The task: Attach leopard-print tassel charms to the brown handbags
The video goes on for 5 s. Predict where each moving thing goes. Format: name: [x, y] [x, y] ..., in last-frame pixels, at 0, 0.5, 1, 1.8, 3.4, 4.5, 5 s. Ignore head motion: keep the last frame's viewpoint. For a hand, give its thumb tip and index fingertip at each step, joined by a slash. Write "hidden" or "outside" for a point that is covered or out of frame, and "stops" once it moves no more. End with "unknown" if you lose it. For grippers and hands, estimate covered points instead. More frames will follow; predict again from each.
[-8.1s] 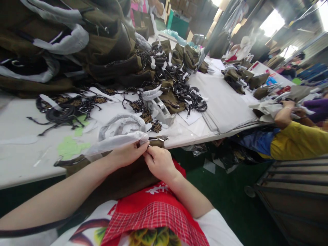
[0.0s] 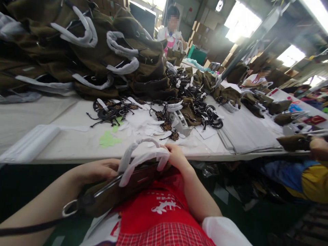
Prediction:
brown handbag with white-wrapped handles: [126, 184] [131, 186] [131, 172] [133, 169] [129, 172] hidden hidden
right hand: [161, 147]/[163, 156] [158, 153]/[164, 167] [160, 153]/[161, 158] [123, 170]/[123, 172] [138, 167]/[139, 170] unknown

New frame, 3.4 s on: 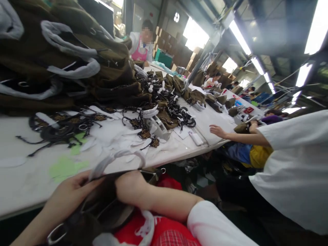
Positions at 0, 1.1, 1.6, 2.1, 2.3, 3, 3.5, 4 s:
brown handbag with white-wrapped handles: [105, 202] hidden hidden [92, 199] [89, 213] [92, 211] [98, 211] [98, 209]
small green tag: hidden hidden hidden hidden hidden [62, 162] [93, 200] hidden

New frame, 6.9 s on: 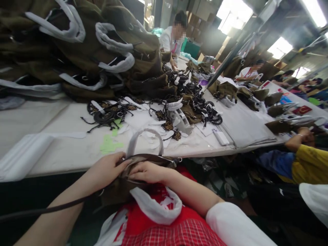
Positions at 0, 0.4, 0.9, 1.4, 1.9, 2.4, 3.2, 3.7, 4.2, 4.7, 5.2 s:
brown handbag with white-wrapped handles: [131, 179] [140, 172] [147, 175] [147, 182] [150, 175] [152, 175] [148, 179] [144, 176] [150, 174] [150, 176] [141, 178]
right hand: [129, 180]/[128, 184] [141, 166]/[140, 173] [140, 162]/[144, 166] [136, 171]/[136, 173] [163, 152]/[160, 153] [172, 152]/[170, 153] [157, 135]/[155, 137] [152, 148]/[146, 139] [161, 145]/[159, 137] [157, 144]/[148, 138] [151, 152]/[144, 146]

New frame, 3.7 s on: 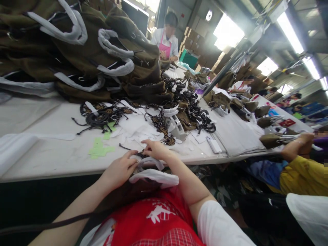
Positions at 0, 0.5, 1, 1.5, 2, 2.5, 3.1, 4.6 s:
brown handbag with white-wrapped handles: [134, 184] [141, 182] [140, 184] [131, 187] [132, 188] [123, 194] [119, 193] [126, 188]
coiled dark strap: [96, 120] [96, 120] [96, 120] [96, 120] [96, 120] [96, 120] [96, 120] [108, 143]
left hand: [138, 163]/[138, 168] [142, 158]/[142, 165] [132, 170]/[132, 174] [127, 170]/[128, 175] [127, 172]/[130, 177] [122, 169]/[126, 176] [119, 176]/[125, 176] [100, 155]/[106, 147]
right hand: [144, 154]/[140, 144] [155, 151]/[153, 143] [151, 150]/[142, 144] [144, 158]/[137, 152] [131, 169]/[131, 169] [131, 178]/[133, 185] [128, 176]/[129, 182] [122, 175]/[119, 182]

